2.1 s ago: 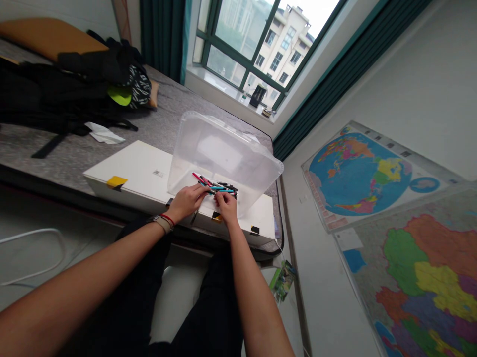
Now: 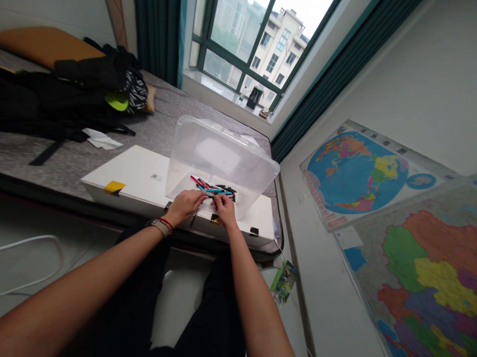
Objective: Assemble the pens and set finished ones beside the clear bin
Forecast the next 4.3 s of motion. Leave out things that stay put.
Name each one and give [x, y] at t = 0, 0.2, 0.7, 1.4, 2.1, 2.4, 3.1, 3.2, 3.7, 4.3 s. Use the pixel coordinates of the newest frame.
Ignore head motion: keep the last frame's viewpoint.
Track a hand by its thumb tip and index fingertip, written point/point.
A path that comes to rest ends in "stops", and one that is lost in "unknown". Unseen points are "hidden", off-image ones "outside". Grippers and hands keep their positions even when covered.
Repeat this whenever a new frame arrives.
left hand: [206, 198]/[206, 197] [206, 198]/[203, 199] [207, 196]/[210, 191] [218, 188]/[218, 189] [220, 189]/[219, 189] [221, 182]/[219, 184] [219, 188]/[218, 189] stops

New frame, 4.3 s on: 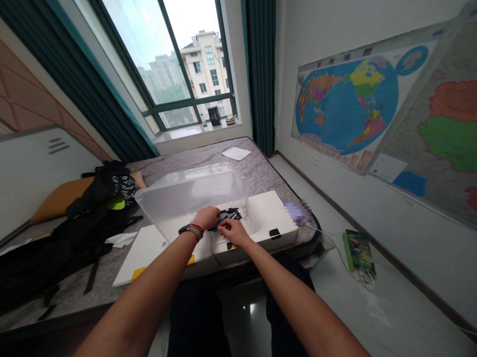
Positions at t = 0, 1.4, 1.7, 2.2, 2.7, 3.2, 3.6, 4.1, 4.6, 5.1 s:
black pen: hidden hidden hidden hidden [219, 222] [216, 221] [216, 220] [216, 219] [219, 214] [223, 212]
left hand: [219, 217]/[218, 219] [218, 218]/[218, 219] [219, 217]/[220, 219] [220, 220]/[220, 219] [212, 218]/[212, 217] [204, 223]/[205, 223] [205, 221]/[205, 221] [208, 218]/[211, 219] [212, 216]/[216, 212] [196, 237]/[202, 231]
right hand: [219, 228]/[218, 229] [219, 228]/[218, 229] [219, 228]/[218, 229] [219, 229]/[218, 229] [222, 222]/[222, 223] [222, 221]/[224, 219] [222, 221]/[225, 220] [221, 222]/[225, 220] [223, 220]/[225, 219] [224, 219]/[225, 218]

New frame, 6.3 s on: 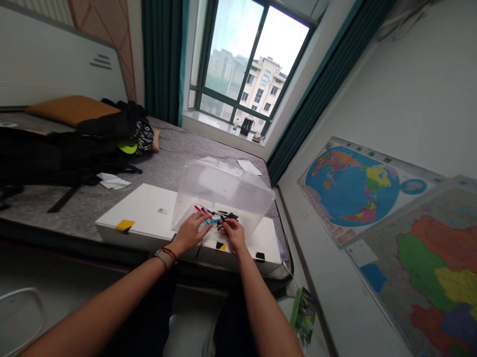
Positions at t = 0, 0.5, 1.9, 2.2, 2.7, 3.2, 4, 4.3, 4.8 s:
left hand: [209, 225]/[213, 218] [220, 223]/[222, 220] [201, 223]/[204, 217] stops
right hand: [223, 224]/[225, 221] [221, 226]/[223, 223] [227, 220]/[226, 221] [220, 214]/[221, 214] [216, 214]/[212, 214] [218, 212]/[216, 211] [218, 201]/[217, 200] [214, 202]/[215, 203] [207, 210]/[205, 210]

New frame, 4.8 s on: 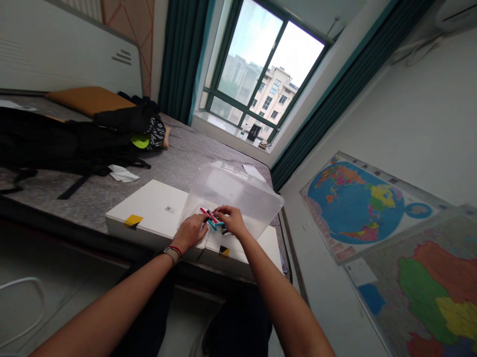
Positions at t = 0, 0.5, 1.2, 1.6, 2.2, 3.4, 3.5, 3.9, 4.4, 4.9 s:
teal pen: [222, 224] [222, 224] [222, 224] [222, 223] [231, 227] stops
right hand: [215, 214]/[213, 214] [211, 218]/[209, 218] [226, 213]/[224, 211] [228, 219]/[226, 218] [232, 233]/[229, 231] stops

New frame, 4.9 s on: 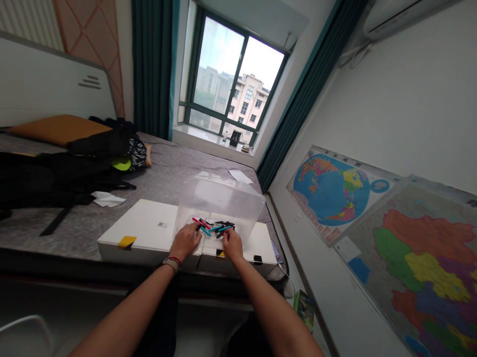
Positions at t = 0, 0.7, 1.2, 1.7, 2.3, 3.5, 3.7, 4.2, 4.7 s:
right hand: [226, 234]/[223, 234] [216, 232]/[213, 232] [213, 232]/[212, 232] [223, 222]/[223, 221] [225, 220]/[222, 220] [227, 218]/[224, 219] [218, 219]/[216, 218] [210, 218]/[210, 219] [211, 221]/[212, 221]

